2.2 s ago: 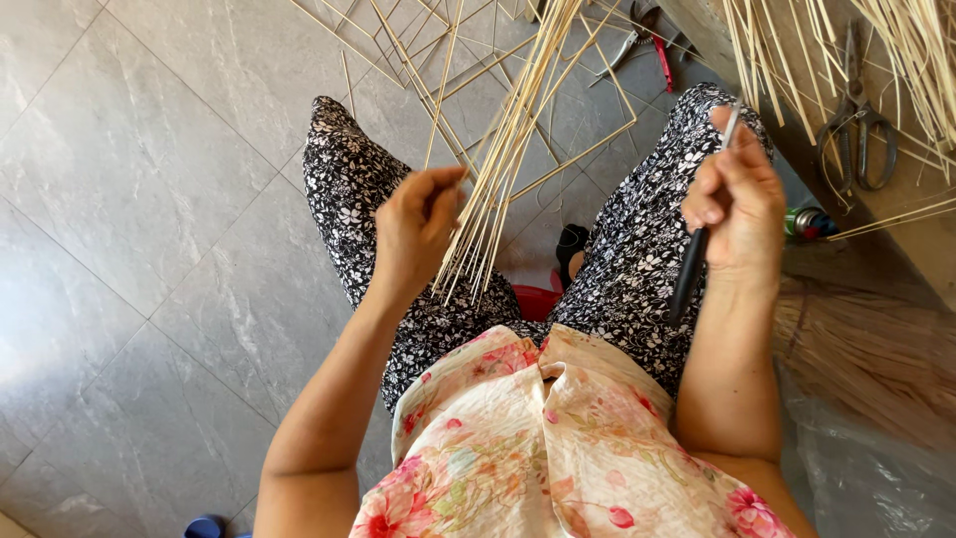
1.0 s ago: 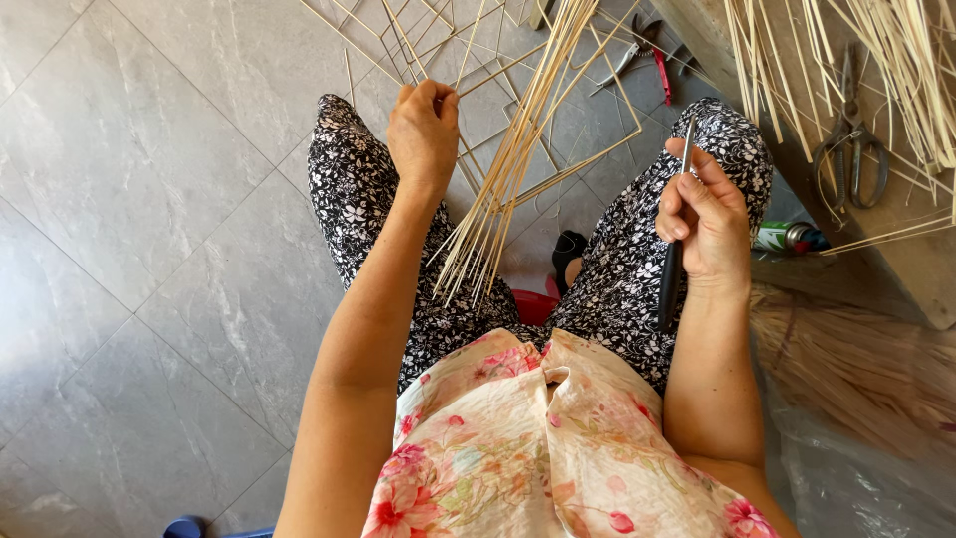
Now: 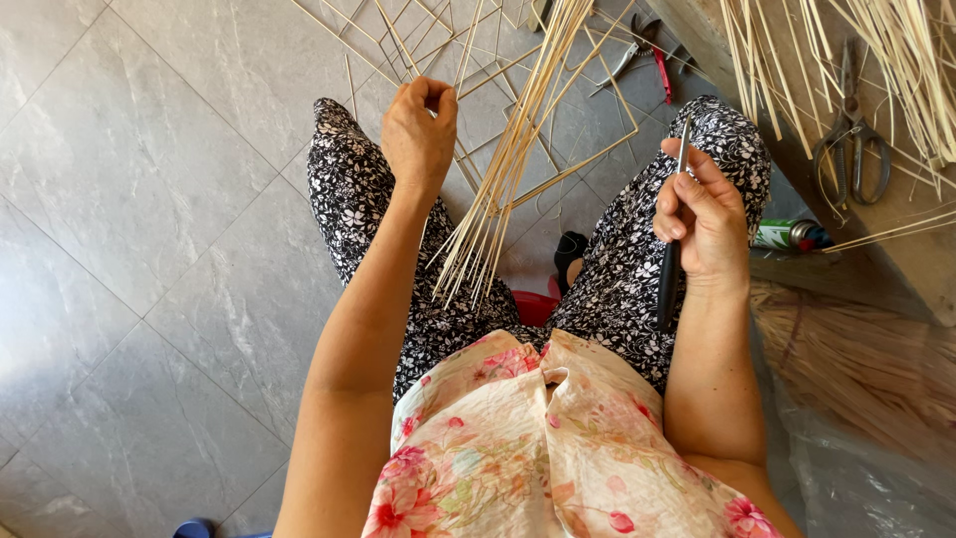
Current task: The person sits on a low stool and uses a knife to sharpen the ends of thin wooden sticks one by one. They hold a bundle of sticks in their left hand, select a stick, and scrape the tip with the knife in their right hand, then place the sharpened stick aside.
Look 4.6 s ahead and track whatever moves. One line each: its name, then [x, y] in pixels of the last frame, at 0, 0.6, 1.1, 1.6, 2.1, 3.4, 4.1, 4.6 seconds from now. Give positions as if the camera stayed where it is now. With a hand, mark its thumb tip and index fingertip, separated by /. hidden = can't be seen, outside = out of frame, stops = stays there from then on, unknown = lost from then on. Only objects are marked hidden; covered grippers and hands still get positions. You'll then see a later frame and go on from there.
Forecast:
black-handled knife: [674, 227] [621, 253] [597, 271] [627, 262] [670, 249] [807, 276] [616, 273] [648, 257]
thin wooden stick: hidden [571, 98] [633, 150] [642, 167] [668, 177] hidden [497, 188] [588, 194]
left hand: [449, 88]/[446, 95] [508, 189]/[512, 190] [535, 252]/[532, 248] [527, 277]/[526, 273] [505, 299]/[507, 290] [470, 265]/[477, 259] [533, 198]/[534, 189] [503, 233]/[505, 208]
right hand: [685, 173]/[670, 144] [608, 217]/[598, 165] [577, 246]/[561, 213] [608, 230]/[591, 203] [661, 210]/[648, 181] [847, 222]/[857, 184] [609, 240]/[593, 185] [648, 220]/[627, 173]

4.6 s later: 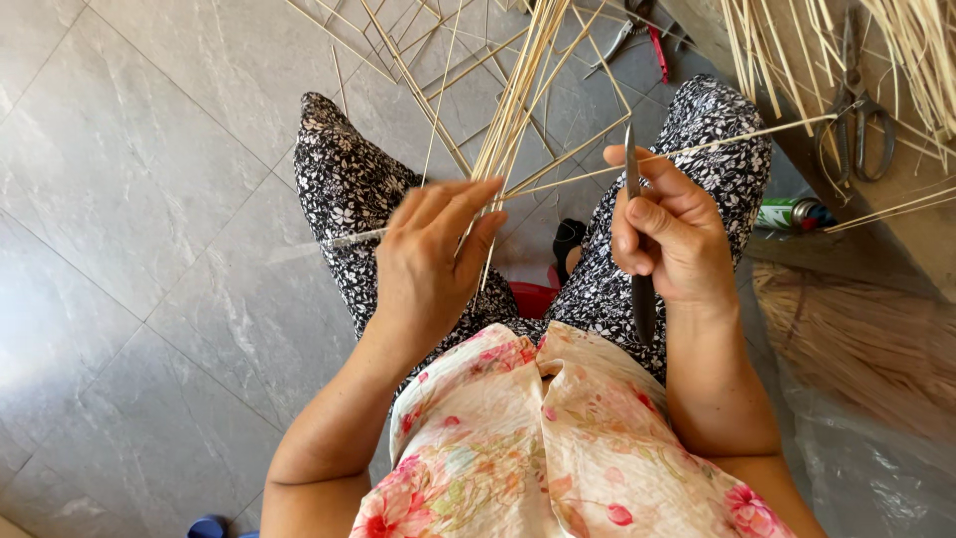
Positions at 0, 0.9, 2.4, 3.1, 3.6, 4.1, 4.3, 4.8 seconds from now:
black-handled knife: [638, 239] [595, 255] [723, 231] [766, 252] [744, 236] [746, 233] [748, 229] [697, 237]
thin wooden stick: [575, 178] [588, 191] [556, 248] hidden hidden hidden hidden hidden
thin wooden stick: [436, 120] [436, 120] [436, 120] [436, 120] [436, 120] [438, 109] [428, 110] [530, 114]
left hand: [488, 219]/[489, 194] [517, 246]/[515, 241] [493, 275]/[494, 266] [459, 152]/[464, 149] [469, 112]/[464, 103] [440, 120]/[428, 104] [430, 117]/[425, 113] [477, 174]/[479, 165]
right hand: [637, 201]/[615, 155] [575, 228]/[561, 205] [732, 183]/[721, 163] [815, 191]/[805, 166] [779, 185]/[791, 148] [793, 182]/[807, 148] [788, 185]/[824, 146] [713, 185]/[733, 128]

